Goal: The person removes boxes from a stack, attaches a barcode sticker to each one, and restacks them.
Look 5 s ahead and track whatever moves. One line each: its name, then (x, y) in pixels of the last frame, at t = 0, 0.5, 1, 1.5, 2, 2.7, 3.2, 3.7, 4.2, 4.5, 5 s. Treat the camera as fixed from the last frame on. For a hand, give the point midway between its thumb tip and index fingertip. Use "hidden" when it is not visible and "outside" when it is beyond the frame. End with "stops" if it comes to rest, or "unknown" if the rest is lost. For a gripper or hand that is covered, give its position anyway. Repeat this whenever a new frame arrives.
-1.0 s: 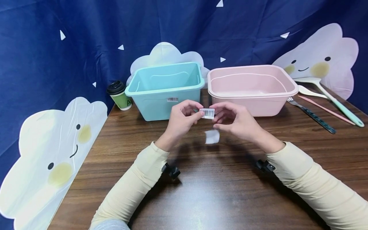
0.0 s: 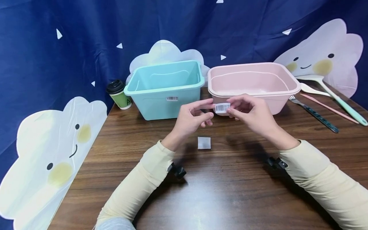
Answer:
white barcode sticker: (222, 108) (240, 108) (249, 110) (247, 104) (248, 102) stops
left hand: (218, 108) (231, 110) (246, 118) (249, 115) (247, 110) (247, 111) (248, 109) (247, 108) (238, 104) (230, 98) (217, 88)
right hand: (232, 107) (250, 107) (258, 109) (256, 108) (256, 108) (259, 108) (256, 108) (256, 108) (259, 110) (263, 109) (256, 97)

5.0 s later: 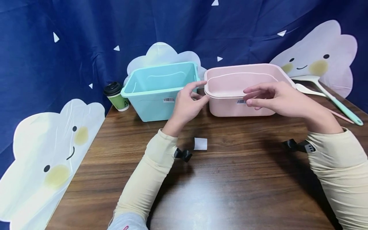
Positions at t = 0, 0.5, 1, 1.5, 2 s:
left hand: (212, 89) (221, 92) (225, 97) (220, 97) (220, 97)
right hand: (251, 98) (271, 68) (285, 72) (283, 78) (283, 79)

